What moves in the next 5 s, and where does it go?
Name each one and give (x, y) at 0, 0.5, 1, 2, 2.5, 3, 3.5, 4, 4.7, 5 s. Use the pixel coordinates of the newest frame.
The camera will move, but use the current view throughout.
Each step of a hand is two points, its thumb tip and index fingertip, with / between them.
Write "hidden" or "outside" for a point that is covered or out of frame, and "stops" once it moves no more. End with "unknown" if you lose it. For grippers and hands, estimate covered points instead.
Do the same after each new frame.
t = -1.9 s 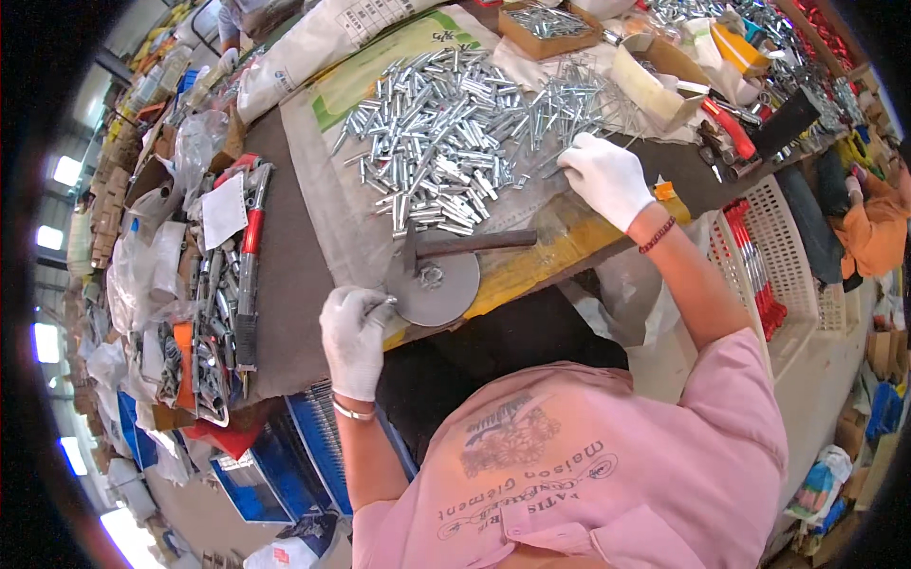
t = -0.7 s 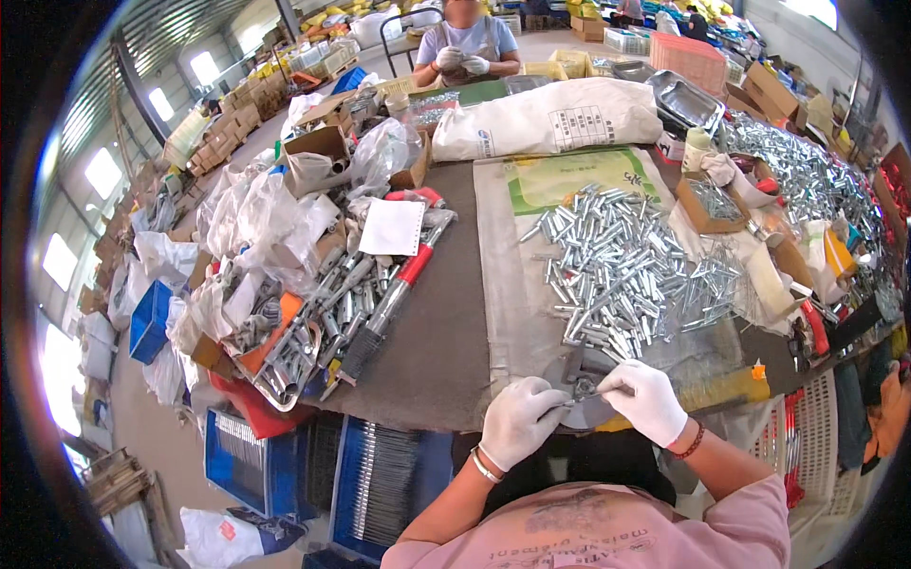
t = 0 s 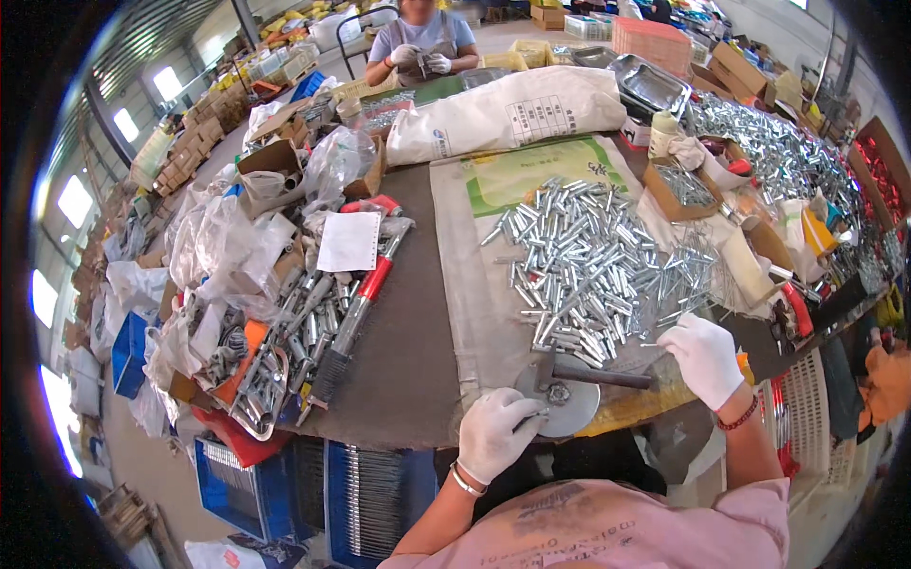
thin metal rod: (652, 344) (646, 333) (568, 379) (585, 398) (579, 394) (571, 390) (564, 386) (549, 394) stops
right hand: (670, 347)/(665, 348) (663, 338)/(662, 342) (597, 383)/(585, 379) (600, 401)/(596, 398) (832, 233)/(820, 215) (789, 256)/(784, 242) (583, 397)/(575, 384) (558, 396)/(555, 386) stops

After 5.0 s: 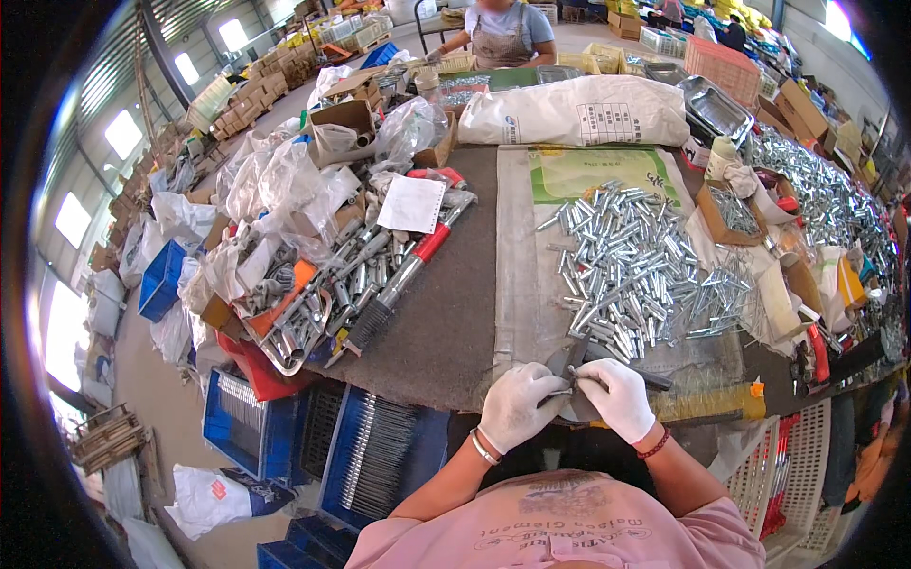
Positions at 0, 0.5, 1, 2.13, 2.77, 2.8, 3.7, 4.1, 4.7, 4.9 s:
thin metal rod: (572, 378) (572, 378) (575, 381) (609, 275) (570, 391) (570, 391) (579, 397) (578, 396) (592, 398) (594, 398)
right hand: (584, 383)/(581, 374) (584, 384)/(581, 374) (579, 385)/(579, 376) (621, 282)/(629, 261) (578, 385)/(573, 382) (592, 376)/(588, 374) (597, 397)/(596, 399) (592, 395)/(589, 396) (674, 343)/(675, 343) (670, 337)/(671, 339)

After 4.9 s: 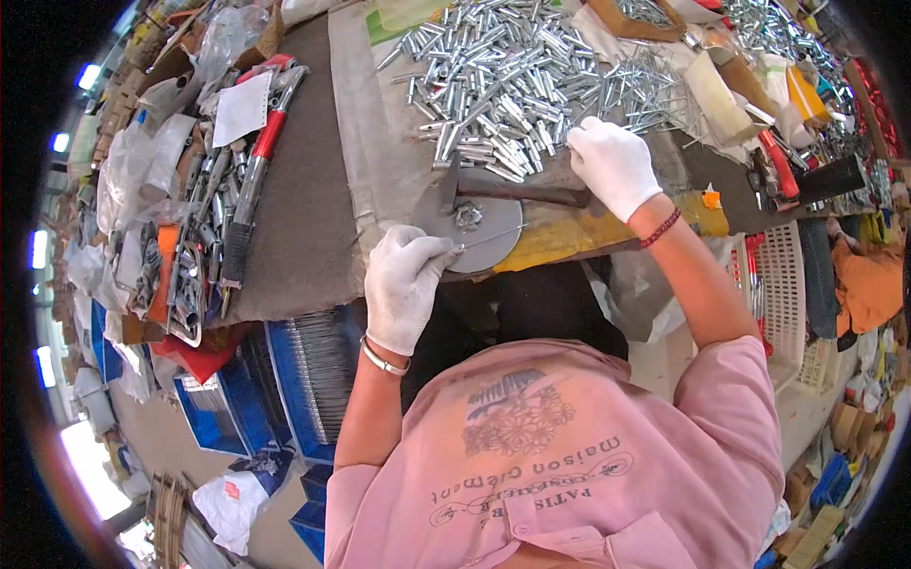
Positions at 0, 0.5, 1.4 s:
right hand: (580, 145)/(583, 147) (495, 236)/(490, 232) (532, 199)/(512, 169)

